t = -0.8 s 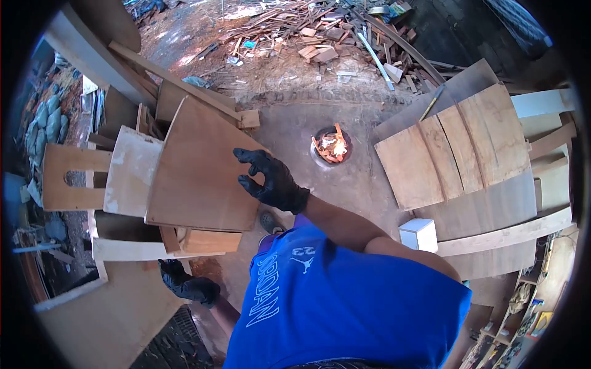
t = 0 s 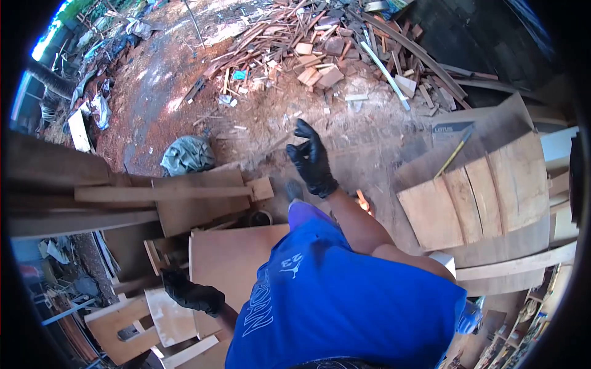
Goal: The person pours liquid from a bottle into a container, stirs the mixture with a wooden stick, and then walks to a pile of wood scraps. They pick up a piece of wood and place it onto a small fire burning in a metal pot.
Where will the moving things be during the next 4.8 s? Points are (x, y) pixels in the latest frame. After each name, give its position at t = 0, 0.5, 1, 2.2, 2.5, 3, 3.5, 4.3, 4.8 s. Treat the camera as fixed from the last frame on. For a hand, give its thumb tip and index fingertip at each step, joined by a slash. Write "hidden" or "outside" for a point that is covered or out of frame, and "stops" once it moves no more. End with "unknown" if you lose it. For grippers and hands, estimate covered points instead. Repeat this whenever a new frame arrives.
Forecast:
left hand: (173, 290)/(162, 274) (155, 163)/(151, 153) (157, 76)/(159, 74) (232, 17)/(229, 18) (238, 30)/(237, 30) (239, 31)/(240, 31) (264, 9)/(260, 12) (261, 4)/(263, 5) (249, 2)/(253, 4)
right hand: (287, 150)/(301, 123) (339, 75)/(353, 60) (338, 32)/(352, 24) (412, 64)/(423, 69) (389, 79)/(397, 85) (366, 47)/(374, 55) (369, 30)/(378, 39) (359, 55)/(366, 65) (352, 29)/(357, 36)

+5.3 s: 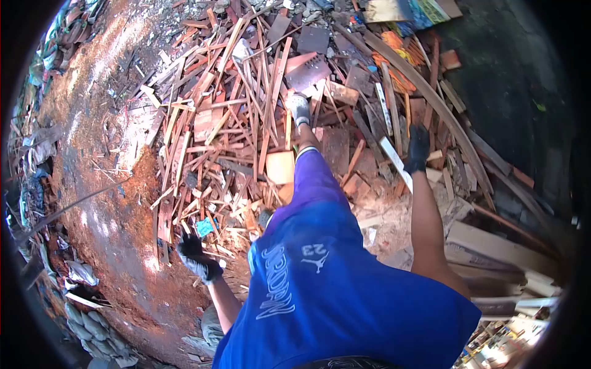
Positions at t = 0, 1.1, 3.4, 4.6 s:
dark square wooden board: (313, 40) (312, 46) (362, 344) (374, 339)
left hand: (179, 247)/(183, 235) (242, 143)/(242, 148) (335, 277)/(329, 276) (373, 300)/(369, 300)
right hand: (408, 126)/(414, 124) (300, 28)/(309, 21) (359, 354)/(359, 351) (333, 357)/(325, 356)

